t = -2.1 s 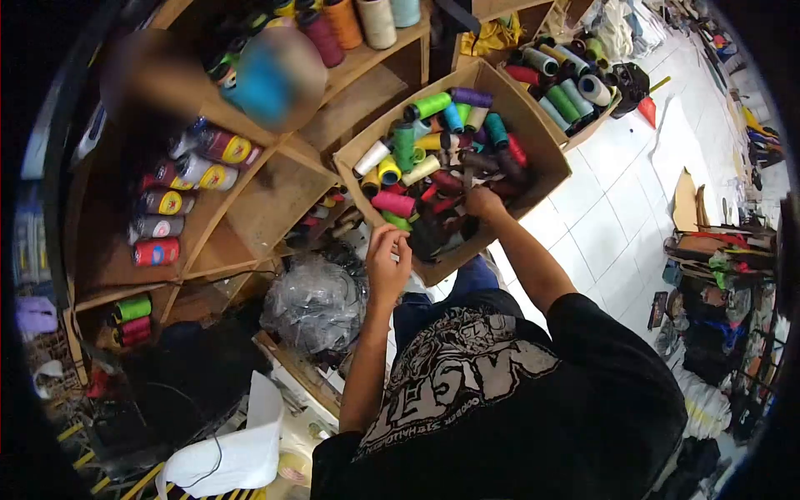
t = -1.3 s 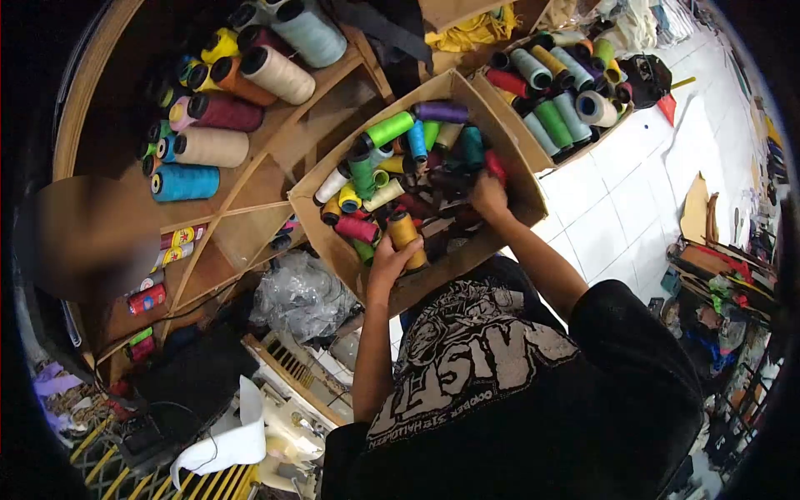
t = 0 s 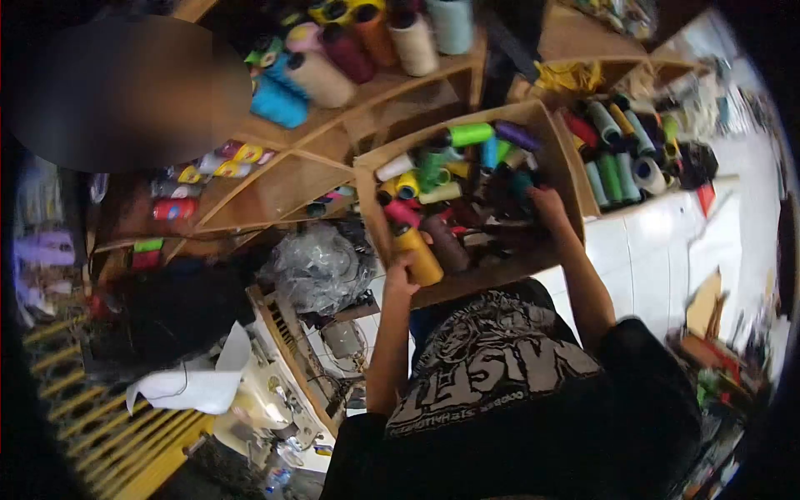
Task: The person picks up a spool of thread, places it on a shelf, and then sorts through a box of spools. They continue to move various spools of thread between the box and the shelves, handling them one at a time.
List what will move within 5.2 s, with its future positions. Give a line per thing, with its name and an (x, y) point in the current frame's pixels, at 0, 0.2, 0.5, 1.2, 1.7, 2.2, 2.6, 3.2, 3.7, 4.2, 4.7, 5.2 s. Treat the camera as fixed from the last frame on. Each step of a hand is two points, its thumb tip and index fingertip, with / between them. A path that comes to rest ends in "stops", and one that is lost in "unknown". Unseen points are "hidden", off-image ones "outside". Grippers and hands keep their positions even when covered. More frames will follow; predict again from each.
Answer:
mustard thread spool: (416, 255) (338, 279) (261, 330) (248, 328) (243, 324) (215, 334) (207, 331) (191, 303) (145, 269) (147, 249) (160, 247) (158, 244)
brown thread spool: (445, 244) (365, 259) (276, 311) (262, 317) (254, 311) (221, 318) (199, 310) (152, 275) (149, 250) stops
teal thread spool: (520, 185) (466, 221) (277, 263) (152, 245) (145, 261) (137, 256) stops
left hand: (410, 257)/(417, 235) (330, 282)/(345, 260) (259, 332)/(269, 309) (248, 325)/(254, 308) (244, 323)/(248, 305) (224, 337)/(221, 320) (221, 336)/(211, 320) (189, 295)/(192, 291) (153, 263)/(139, 271) (154, 249)/(143, 252) (169, 243)/(158, 251) (259, 258)/(248, 254)
right hand: (525, 193)/(533, 197) (478, 218)/(475, 196) (265, 266)/(258, 235) (139, 254)/(136, 236) (132, 267)/(123, 254) (201, 314)/(204, 297) (204, 317)/(197, 309) (148, 268)/(142, 259) (146, 247)/(147, 236) (166, 298)/(156, 286) (401, 245)/(409, 247) (500, 232)/(503, 227)

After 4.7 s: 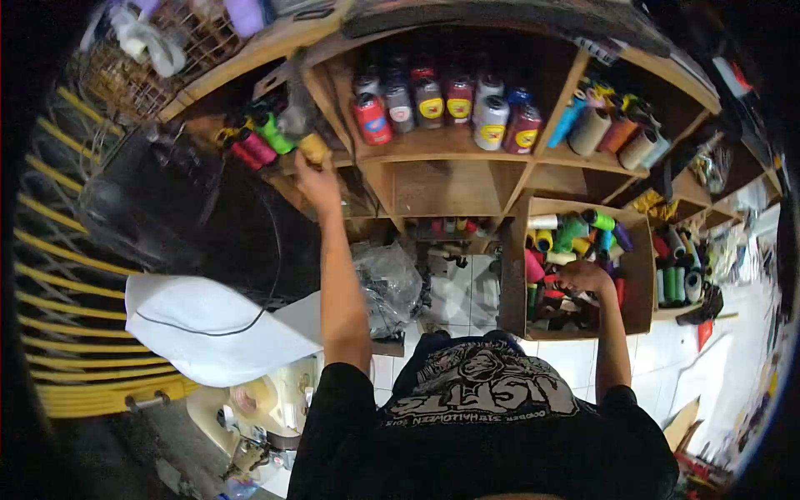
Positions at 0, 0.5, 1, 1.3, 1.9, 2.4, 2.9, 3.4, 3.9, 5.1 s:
pink thread spool: (534, 265) (534, 265) (534, 254) (545, 266) (481, 246) (368, 252) (331, 220) (300, 199) (277, 166) (273, 167)
dark red thread spool: hidden (571, 280) (571, 280) (571, 280) (542, 279) (384, 194) (273, 138) (293, 153) hidden (296, 158)
left hand: (331, 151)/(301, 150) (438, 230)/(428, 220) (546, 274)/(554, 265) (550, 268)/(555, 254) (472, 264)/(479, 242) (339, 271)/(360, 249) (313, 240)/(321, 224) (295, 221)/(303, 204) (273, 187)/(282, 174) (304, 163)/(275, 174)
right hand: (560, 278)/(560, 282) (587, 304)/(586, 302) (585, 314)/(584, 309) (594, 305)/(595, 298) (540, 304)/(534, 277) (363, 212)/(367, 175) (253, 148)/(255, 124) (272, 142)/(270, 133) (271, 147)/(254, 137) (257, 148)/(253, 138)

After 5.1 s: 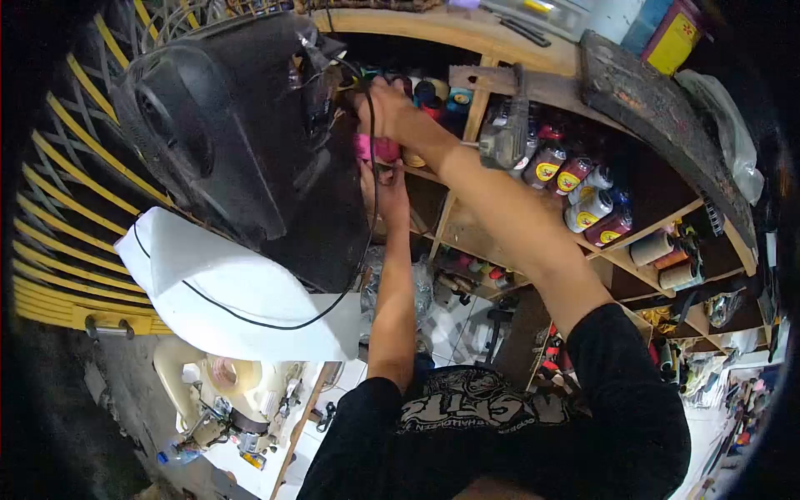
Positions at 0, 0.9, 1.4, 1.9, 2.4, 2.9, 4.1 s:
cream thread spool: (570, 337) (570, 337) (570, 337) (566, 337) (564, 362) (544, 344) (574, 362)
green thread spool: (586, 319) (586, 319) (586, 319) (586, 319) (586, 319) (590, 310) (605, 370)
left hand: (402, 161)/(362, 156) (429, 245)/(428, 231) (477, 320)/(482, 309) (526, 341)/(534, 332) (575, 362)/(568, 361) (555, 345)/(549, 337) (588, 360)/(583, 352)
right hand: (363, 121)/(361, 107) (535, 336)/(533, 335) (538, 377)/(546, 367) (573, 348)/(582, 339) (566, 381)/(562, 374) (586, 307)/(591, 311) (614, 384)/(618, 370)

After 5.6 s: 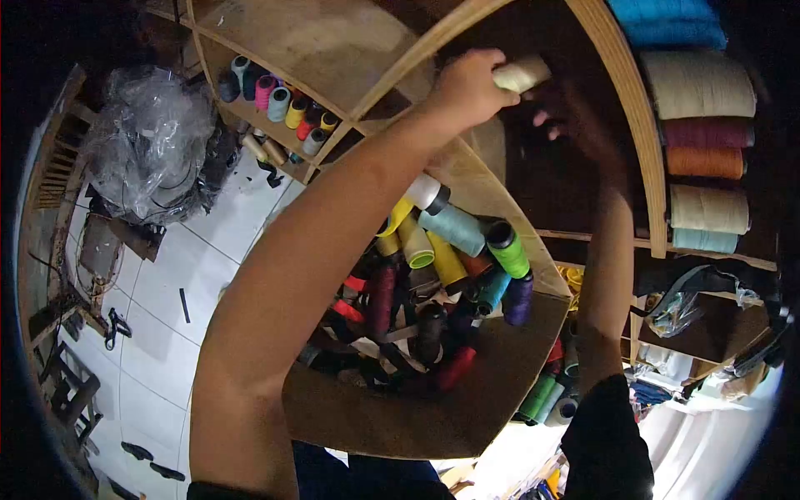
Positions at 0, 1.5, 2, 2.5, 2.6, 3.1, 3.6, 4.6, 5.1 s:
cream thread spool: (521, 75) (532, 108) stops
lime green thread spool: (508, 250) (506, 254) (504, 282) (502, 304) (502, 305) (571, 182) hidden hidden hidden
white thread spool: (425, 191) (425, 191) (425, 191) (406, 186) (411, 201) (547, 118) (484, 70) (505, 73) hidden
pale blue-grey thread spool: (454, 227) (454, 227) (454, 227) (454, 227) (454, 227) (454, 227) (454, 227) (454, 227) (438, 221)
left hand: (516, 98)/(502, 72) (502, 90)/(499, 66) (459, 198)/(460, 191) (407, 217)/(435, 187) (423, 227)/(442, 199) (538, 67)/(519, 82) (503, 81)/(481, 83) (500, 204)/(494, 208) (487, 246)/(481, 234)
right hand: (545, 90)/(538, 87) (493, 241)/(492, 212) (516, 284)/(506, 261) (508, 324)/(512, 292) (518, 322)/(523, 291) (590, 202)/(601, 183) (521, 68)/(542, 53) (519, 62)/(529, 50) (524, 55)/(533, 46)

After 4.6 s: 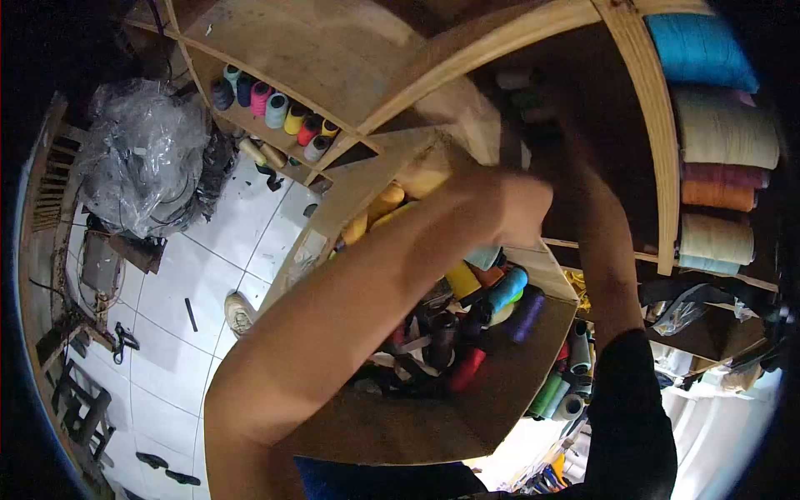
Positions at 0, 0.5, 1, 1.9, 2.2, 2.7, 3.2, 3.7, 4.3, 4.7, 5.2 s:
pale blue-grey thread spool: (484, 256) (450, 235) (590, 259) hidden hidden hidden hidden hidden (510, 67) stops
yellow spool with blue core: (394, 228) (394, 228) (394, 228) (393, 232) (511, 251) (565, 147) hidden hidden (495, 50) stops
pale yellow thread spool: (429, 265) (429, 265) (429, 265) (429, 265) (429, 265) (429, 265) hidden hidden hidden (434, 263) (478, 272)
golden brown thread spool: (379, 207) (379, 207) (379, 207) (379, 207) (379, 207) (379, 207) (379, 207) (379, 207) (379, 207) (354, 244) hidden
left hand: (518, 230)/(511, 233) (499, 259)/(493, 246) (606, 270)/(604, 209) (395, 261)/(393, 233) (507, 273)/(508, 250) (582, 175)/(567, 122) (409, 258)/(404, 238) (380, 233)/(388, 204) (371, 232)/(391, 203) (400, 242)/(394, 221) (411, 217)/(420, 207)
right hand: (530, 67)/(541, 54) (536, 61)/(545, 50) (584, 78)/(583, 70) (506, 56)/(516, 52) (535, 48)/(532, 54) (587, 138)/(581, 132) (503, 57)/(512, 46) (497, 43)/(505, 34) (517, 226)/(510, 207) (428, 240)/(434, 223) (511, 271)/(503, 235)

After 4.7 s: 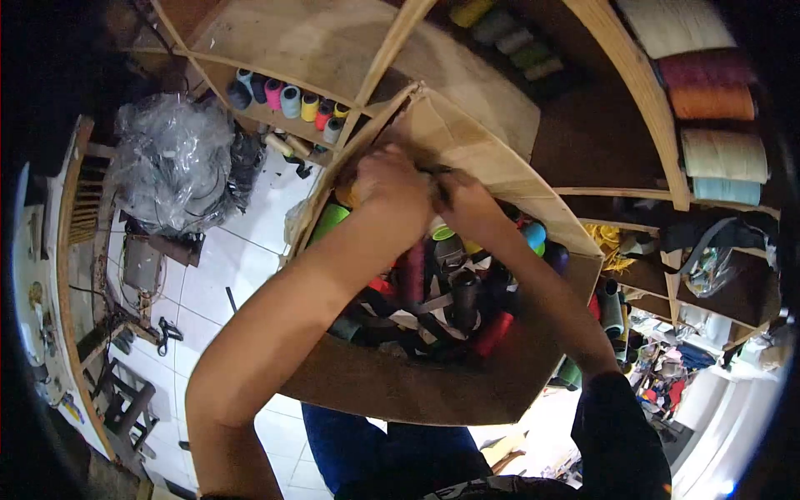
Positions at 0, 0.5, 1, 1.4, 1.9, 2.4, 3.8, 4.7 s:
pale yellow thread spool: (440, 215) (455, 205) hidden hidden hidden hidden hidden hidden
golden brown thread spool: (349, 192) hidden hidden hidden (479, 136) (487, 30) hidden hidden
yellow thread spool: (452, 222) (452, 222) (452, 222) (452, 222) (452, 222) hidden (509, 55) hidden
tan thread spool: hidden hidden (382, 188) (382, 188) (382, 188) (382, 188) (388, 179) (487, 192)
left hand: (400, 194)/(394, 176) (406, 168)/(415, 159) (402, 163)/(410, 153) (417, 169)/(424, 147) (499, 182)/(493, 94) (517, 214)/(533, 182) (418, 215)/(423, 205) (496, 210)/(496, 181)
right hand: (434, 194)/(440, 179) (496, 201)/(491, 171) (456, 4)/outside (465, 2)/outside (496, 168)/(506, 120) (551, 33)/(553, 37) (591, 61)/(574, 38) (498, 36)/(504, 29)

